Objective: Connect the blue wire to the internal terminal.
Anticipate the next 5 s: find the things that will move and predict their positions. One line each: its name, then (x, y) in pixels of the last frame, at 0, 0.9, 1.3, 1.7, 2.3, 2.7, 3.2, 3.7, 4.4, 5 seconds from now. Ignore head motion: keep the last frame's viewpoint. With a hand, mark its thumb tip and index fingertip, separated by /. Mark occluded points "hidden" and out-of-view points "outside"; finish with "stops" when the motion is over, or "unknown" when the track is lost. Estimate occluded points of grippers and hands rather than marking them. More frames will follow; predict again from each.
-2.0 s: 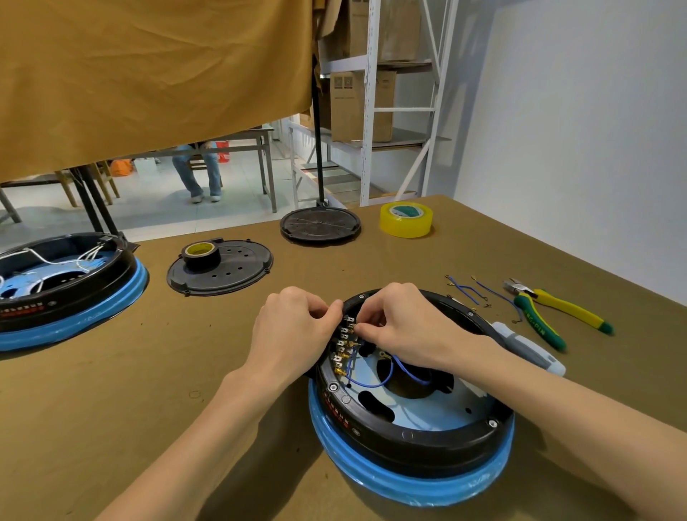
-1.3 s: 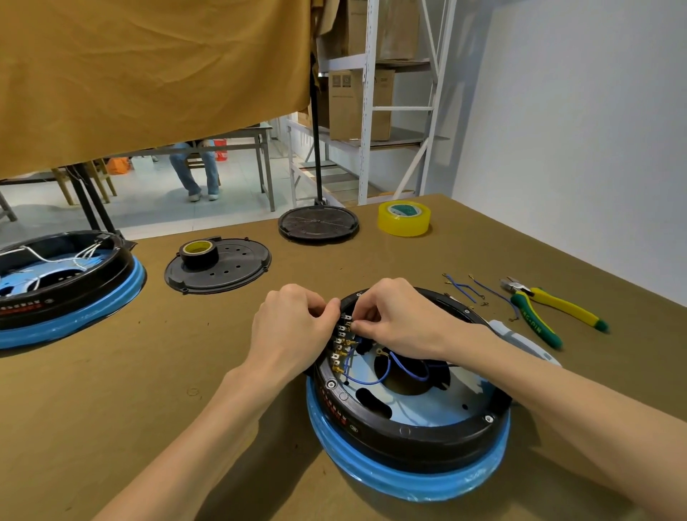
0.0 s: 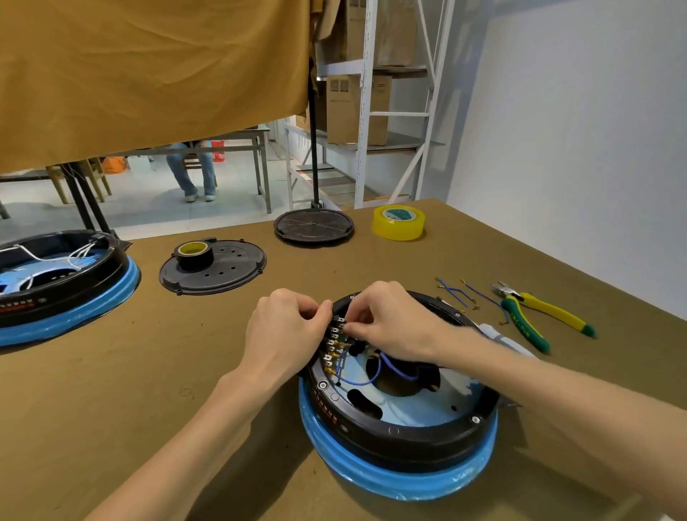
round black and blue appliance base with blue wiring: (399, 397) (405, 398) (404, 399) (404, 399) (403, 399) (403, 400) (401, 400) (399, 405) (408, 400) (386, 378)
short blue wire with brass connectors: (346, 346) (361, 332) (374, 328) (370, 330) (368, 335) (357, 341) (366, 336) (375, 330) (390, 322) (390, 322)
longer blue wire with brass connectors: (485, 298) (485, 298) (485, 298) (485, 298) (485, 298) (485, 298) (485, 298) (485, 298) (485, 298) (457, 281)
left hand: (331, 297)/(326, 331) (334, 299)/(337, 324) (335, 299)/(335, 327) (337, 297)/(331, 330) (336, 302)/(313, 339) (337, 303)/(308, 341) (326, 315)/(316, 346) (328, 318)/(323, 341) (343, 312)/(320, 306) (309, 306)/(323, 296)
right hand: (343, 323)/(346, 329) (346, 343)/(342, 333) (349, 338)/(347, 338) (350, 336)/(349, 337) (350, 339)/(349, 337) (350, 337)/(348, 336) (342, 338)/(345, 338) (335, 339)/(343, 341) (374, 294)/(372, 299) (454, 290)/(461, 294)

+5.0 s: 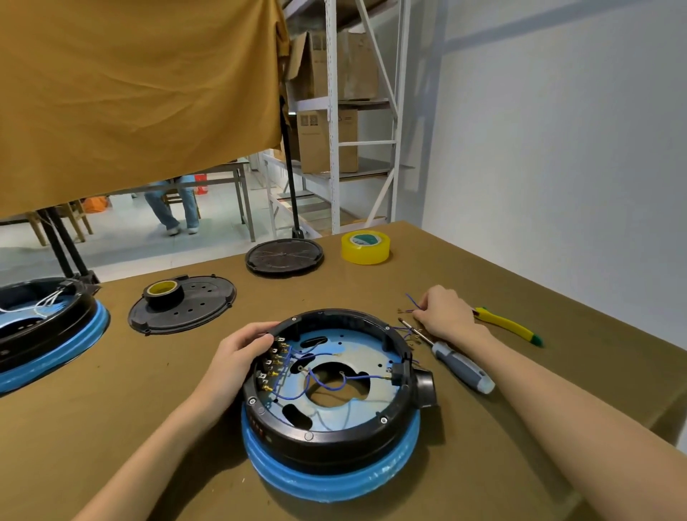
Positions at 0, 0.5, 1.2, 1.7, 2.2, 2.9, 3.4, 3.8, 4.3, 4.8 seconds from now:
round black and blue appliance base with blue wiring: (332, 404) (331, 404) (308, 397) (299, 396) stops
short blue wire with brass connectors: hidden hidden (412, 359) (412, 359) (412, 359) (409, 362) (392, 313) (331, 297) (313, 311) (315, 315)
longer blue wire with brass connectors: (414, 302) (430, 289) (430, 296) hidden hidden (409, 327) stops
thin blue wire with brass connectors: hidden (394, 328) (394, 328) (384, 324) (391, 295) (383, 309) stops
left hand: (269, 338)/(282, 327) (269, 337)/(282, 327) (250, 331)/(266, 320) (243, 330)/(257, 320) (244, 330)/(258, 320) (248, 331)/(260, 321) (249, 325)/(258, 311) (321, 323)/(326, 302) (313, 316)/(318, 297) (315, 326)/(315, 311)
right hand: (414, 310)/(421, 314) (422, 283)/(419, 297) (436, 294)/(436, 299) (406, 333)/(399, 333) (401, 309)/(400, 308) (397, 355)/(402, 341) (388, 309)/(383, 293) (334, 292)/(319, 280) (313, 319)/(298, 331) (317, 323)/(300, 318)

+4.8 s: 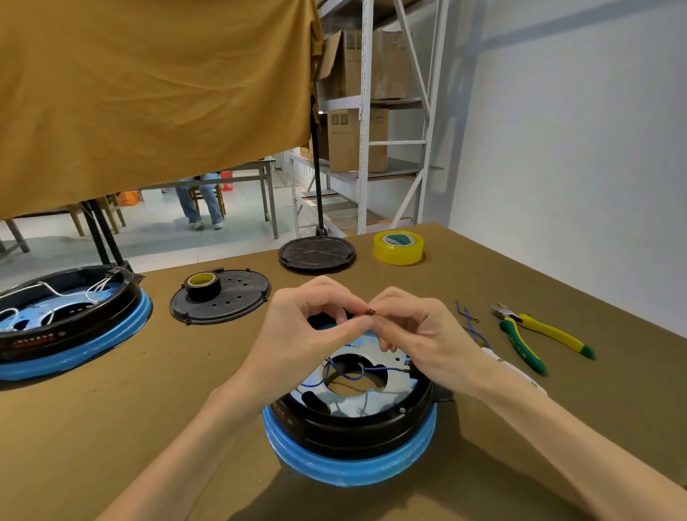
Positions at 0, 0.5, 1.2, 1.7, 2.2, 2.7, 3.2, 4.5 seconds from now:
short blue wire with brass connectors: (369, 313) (368, 321) (360, 312) (358, 327) (360, 321) (325, 325) (305, 361) (303, 377)
left hand: (367, 324)/(368, 309) (367, 329)/(368, 316) (335, 317)/(339, 314) (339, 323)/(339, 316) (339, 321)/(346, 309) (286, 308)/(301, 303) (287, 324)/(302, 319) (290, 319)/(305, 317)
right hand: (369, 321)/(350, 315) (373, 321)/(353, 313) (380, 303)/(356, 317) (375, 342)/(363, 324) (381, 322)/(370, 324) (328, 327)/(328, 337) (302, 339)/(309, 347) (300, 363)/(299, 371)

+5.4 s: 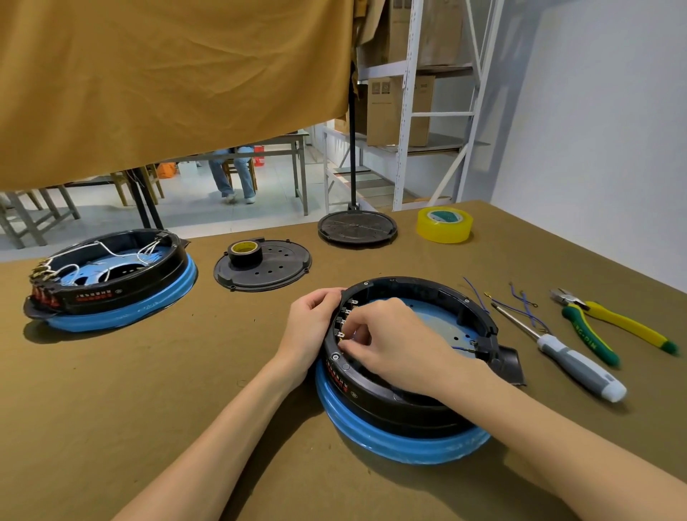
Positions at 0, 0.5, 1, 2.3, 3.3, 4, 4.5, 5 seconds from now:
longer blue wire with brass connectors: (522, 313) (522, 313) hidden (493, 281) (412, 299) (361, 339) stops
right hand: (339, 336)/(340, 336) (338, 336)/(340, 335) (494, 281)/(492, 297) (480, 254)/(476, 258) (392, 304)/(385, 296) (353, 318)/(356, 325) (354, 321)/(359, 334) (353, 320)/(355, 332)

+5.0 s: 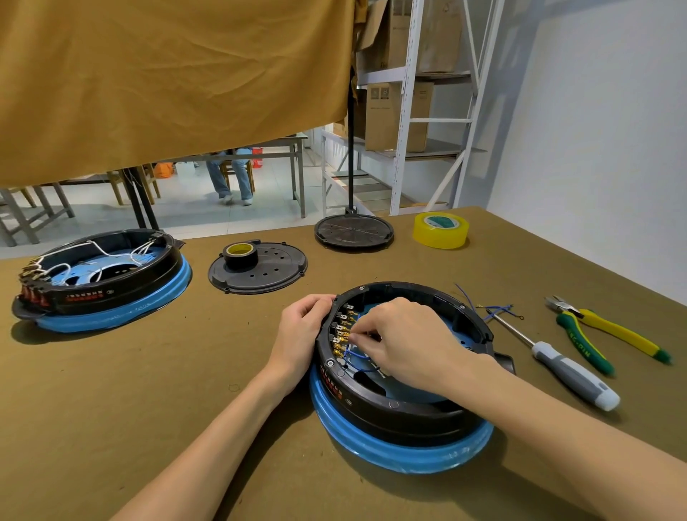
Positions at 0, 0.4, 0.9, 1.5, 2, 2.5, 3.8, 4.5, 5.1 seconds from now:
round black and blue appliance base with blue wiring: (405, 378) (404, 379) (405, 378) (423, 385) (427, 391) stops
pliers with yellow and green handles: (599, 332) (599, 332) (599, 332) (599, 332) (599, 332) (599, 332) (476, 289) (471, 304) (470, 306)
longer blue wire with brass connectors: (354, 348) (353, 350) hidden hidden (410, 292) (458, 286) (400, 277) (379, 280) (376, 279)
left hand: (327, 298)/(343, 299) (323, 296)/(344, 298) (325, 304)/(343, 299) (339, 305)/(354, 304) (354, 258)/(366, 253) (449, 285)/(456, 279) (410, 276)/(416, 280) (408, 268)/(423, 264) (405, 272)/(420, 269)
right hand: (347, 325)/(349, 337) (344, 326)/(344, 328) (342, 331)/(341, 335) (358, 332)/(356, 332) (397, 268)/(393, 264) (482, 288)/(470, 267) (437, 303)/(453, 266) (434, 319)/(447, 277) (432, 320)/(446, 282)

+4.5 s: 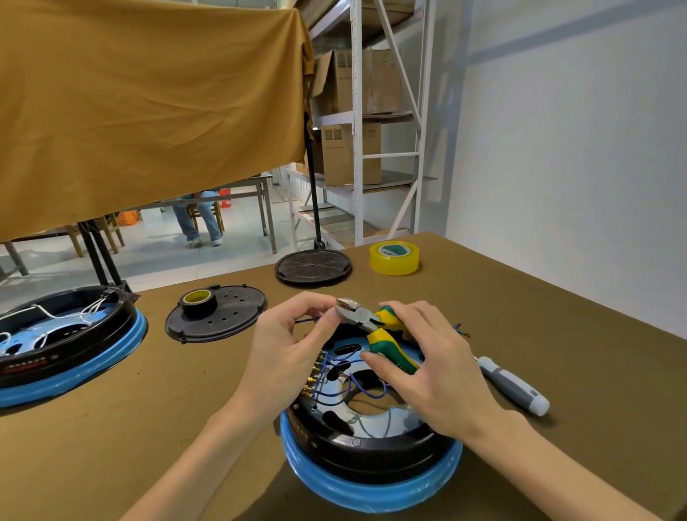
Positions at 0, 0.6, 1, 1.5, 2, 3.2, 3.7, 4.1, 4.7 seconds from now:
pliers with yellow and green handles: (389, 334) (387, 336) (390, 335) (389, 336) (388, 333) (534, 341) stops
longer blue wire with brass connectors: (311, 319) (309, 319) (311, 315) (315, 312) (312, 316) (357, 326) (324, 377) (323, 384) (322, 384)
left hand: (337, 305)/(350, 300) (336, 310)/(348, 305) (335, 312)/(346, 308) (332, 314)/(343, 307) (330, 314)/(341, 308) (362, 333)/(364, 323) (294, 335)/(307, 334) (298, 341)/(307, 337) (297, 341)/(306, 336)
right hand: (366, 350)/(378, 308) (364, 351)/(378, 313) (367, 352)/(385, 308) (367, 350)/(387, 309) (366, 349)/(386, 306) (361, 325)/(345, 316) (324, 365)/(320, 371) (325, 368)/(317, 374) (317, 367)/(315, 368)

